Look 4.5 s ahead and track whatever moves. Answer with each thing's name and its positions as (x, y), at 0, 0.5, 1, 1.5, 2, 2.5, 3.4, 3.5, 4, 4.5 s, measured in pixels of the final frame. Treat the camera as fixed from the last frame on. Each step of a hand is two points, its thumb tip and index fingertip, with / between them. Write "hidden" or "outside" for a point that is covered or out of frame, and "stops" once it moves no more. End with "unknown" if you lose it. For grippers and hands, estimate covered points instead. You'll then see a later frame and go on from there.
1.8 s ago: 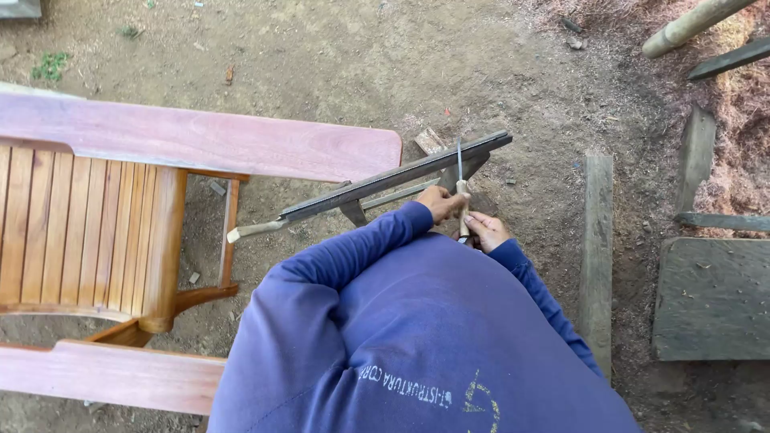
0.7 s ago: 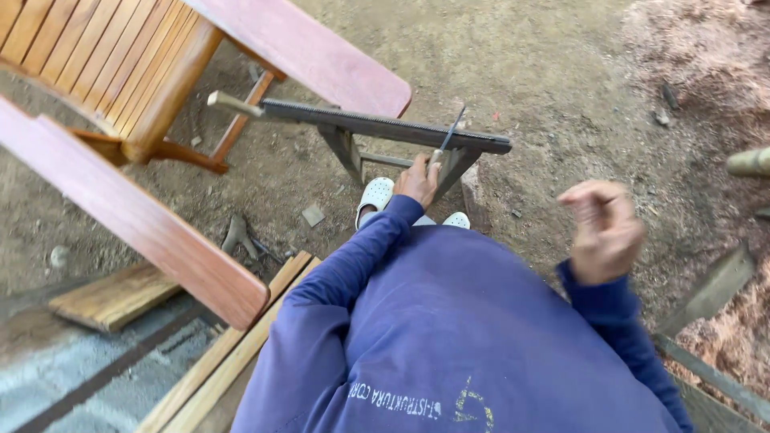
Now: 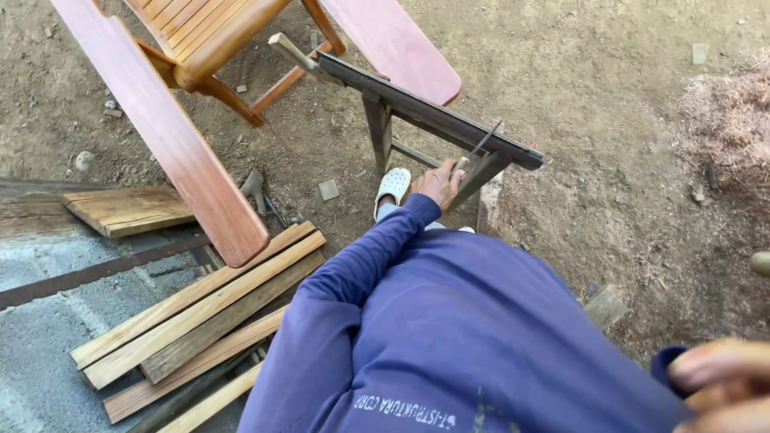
metal file with wooden handle: (474, 153) (465, 145) (455, 161) (452, 149) (426, 152) (364, 115) (348, 109) (346, 108) (342, 119) (340, 116)
left hand: (462, 173)/(456, 164) (458, 169)/(453, 157) (448, 175)/(444, 161) (441, 173)/(439, 153) (416, 175)/(416, 155) (362, 143)/(354, 126) (344, 132)/(336, 115) (342, 131)/(335, 116) (334, 143)/(330, 124) (329, 141)/(325, 127)

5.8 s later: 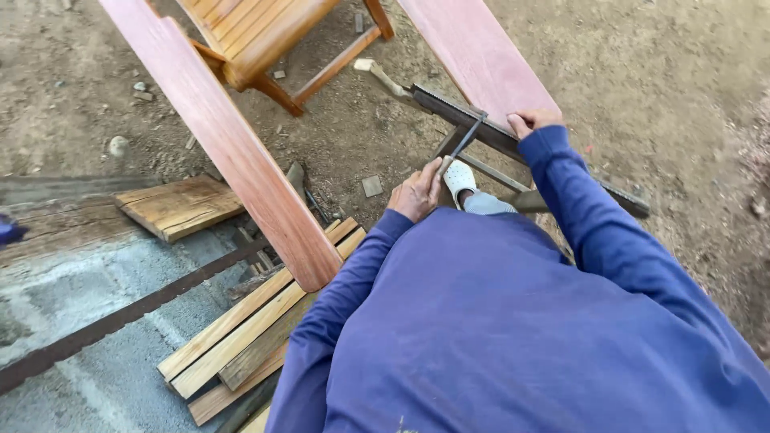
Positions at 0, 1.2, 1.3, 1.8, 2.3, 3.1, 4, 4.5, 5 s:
metal file with wooden handle: (456, 152) (478, 124) (478, 127) (458, 160) (472, 131) (466, 142) (458, 164) (474, 135) (466, 139)
left hand: (438, 178)/(438, 156) (471, 150)/(473, 125) (471, 152)/(473, 126) (451, 186)/(454, 160) (467, 158)/(469, 132) (456, 170)/(459, 146) (449, 192)/(453, 168) (465, 155)/(467, 135) (459, 160)/(458, 143)
right hand: (510, 118)/(512, 114) (502, 80)/(505, 81) (501, 83)/(505, 84) (485, 119)/(488, 118) (496, 86)/(500, 87) (492, 101)/(494, 99) (484, 123)/(488, 121) (499, 90)/(503, 92) (488, 95)/(493, 97)

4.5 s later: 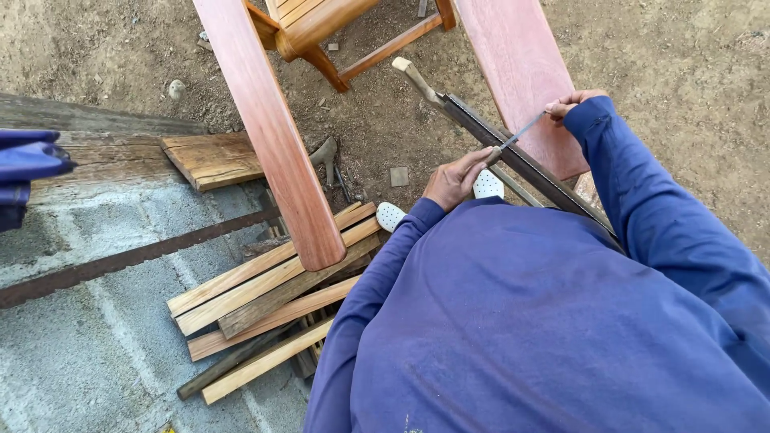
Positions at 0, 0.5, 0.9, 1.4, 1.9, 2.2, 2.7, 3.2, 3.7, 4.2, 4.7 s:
metal file with wooden handle: (503, 147) (494, 150) (473, 171) (496, 151) (491, 154) (482, 163) (472, 179) (496, 165) (469, 181) (504, 148) (474, 176)
left hand: (484, 167)/(491, 148) (475, 171)/(479, 154) (454, 199)/(460, 179) (477, 179)/(486, 156) (466, 183)/(473, 164) (457, 196)/(462, 176) (447, 205)/(451, 190) (477, 196)/(482, 170) (454, 217)/(458, 192) (485, 176)/(494, 152) (456, 210)/(461, 185)
right hand: (546, 106)/(550, 109) (532, 108)/(538, 111) (514, 132)/(518, 132) (537, 113)/(542, 114) (534, 113)/(536, 115) (527, 120)/(531, 124) (514, 137)/(517, 141) (533, 120)/(535, 123) (509, 134)/(511, 138) (544, 105)/(545, 109) (514, 130)/(517, 133)

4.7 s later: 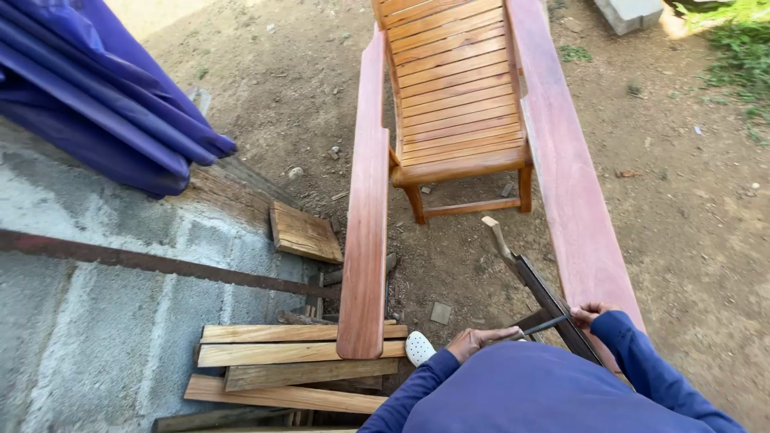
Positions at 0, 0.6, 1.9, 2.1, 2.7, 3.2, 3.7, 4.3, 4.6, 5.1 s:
metal file with wooden handle: (527, 332) (550, 325) (560, 308) (557, 304) (523, 309) (524, 308) (527, 310) (524, 307) (530, 301) (538, 290)
left hand: (508, 350)/(519, 328) (532, 341)/(543, 326) (542, 325)/(553, 307) (538, 324)/(550, 306) (508, 321)/(514, 304) (507, 327)/(512, 306) (508, 328)/(514, 308) (506, 324)/(513, 303) (512, 318)/(519, 298) (520, 301)/(528, 285)
right hand: (571, 308)/(573, 313) (587, 296)/(585, 303) (604, 285)/(605, 290) (601, 281)/(600, 286) (562, 287)/(563, 289) (562, 292)/(563, 293) (566, 292)/(568, 293) (563, 285)/(565, 285) (570, 280)/(571, 281) (580, 270)/(584, 273)

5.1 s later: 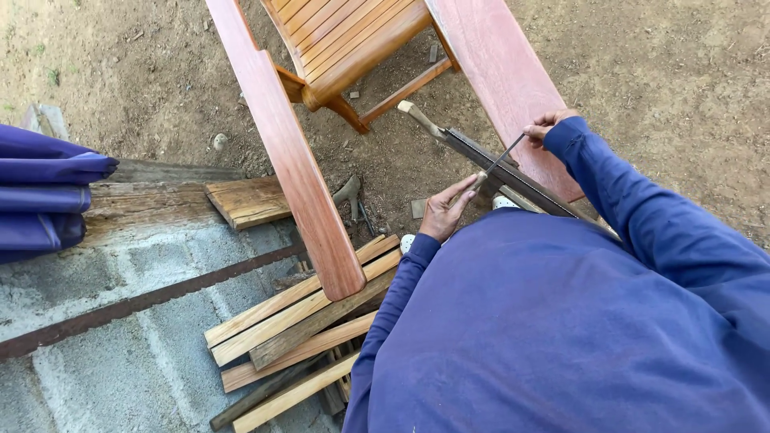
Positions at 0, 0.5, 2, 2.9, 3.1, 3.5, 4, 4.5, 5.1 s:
metal file with wooden handle: (488, 171) (484, 190) (494, 177) (494, 174) (494, 172) (469, 196) (487, 173) (464, 199) (486, 179)
left hand: (472, 194)/(475, 175) (470, 218)/(470, 197) (477, 204)/(477, 182) (474, 201)/(475, 181) (475, 197)/(477, 177) (454, 223)/(454, 202) (470, 200)/(470, 179) (450, 226)/(449, 206) (470, 204)/(472, 184)
right hand: (525, 129)/(529, 130) (520, 151)/(522, 148) (529, 139)/(533, 140) (528, 134)/(530, 138) (529, 131)/(532, 136) (505, 156)/(507, 155) (520, 132)/(524, 134) (498, 160)/(501, 160) (520, 137)/(524, 138)

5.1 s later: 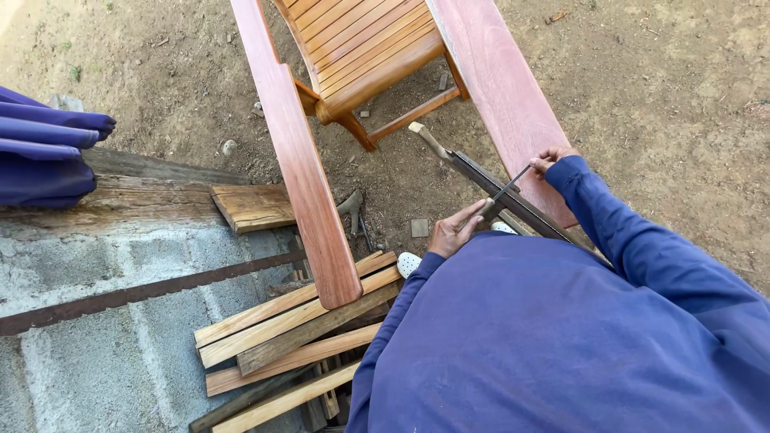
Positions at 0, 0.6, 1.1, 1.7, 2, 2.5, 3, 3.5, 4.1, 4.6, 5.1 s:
metal file with wooden handle: (496, 197) (488, 203) (482, 210) (480, 210) (481, 212) (494, 200) (486, 212) (502, 191) (479, 216) (497, 194) (487, 209)
left hand: (480, 220)/(482, 200) (472, 228)/(472, 208) (468, 234)/(468, 214) (466, 236)/(466, 216) (468, 236)/(467, 215) (480, 223)/(480, 203) (473, 235)/(473, 214) (486, 214)/(489, 194) (466, 240)/(464, 219) (481, 216)/(481, 198) (473, 233)/(472, 224)
right hand: (530, 160)/(533, 161) (521, 168)/(523, 167) (516, 173)/(518, 172) (513, 174)/(515, 174) (514, 176)/(517, 175) (529, 161)/(531, 163) (520, 175)/(523, 175) (536, 154)/(538, 155) (509, 178)/(511, 178) (531, 156)/(532, 156) (519, 172)/(521, 171)

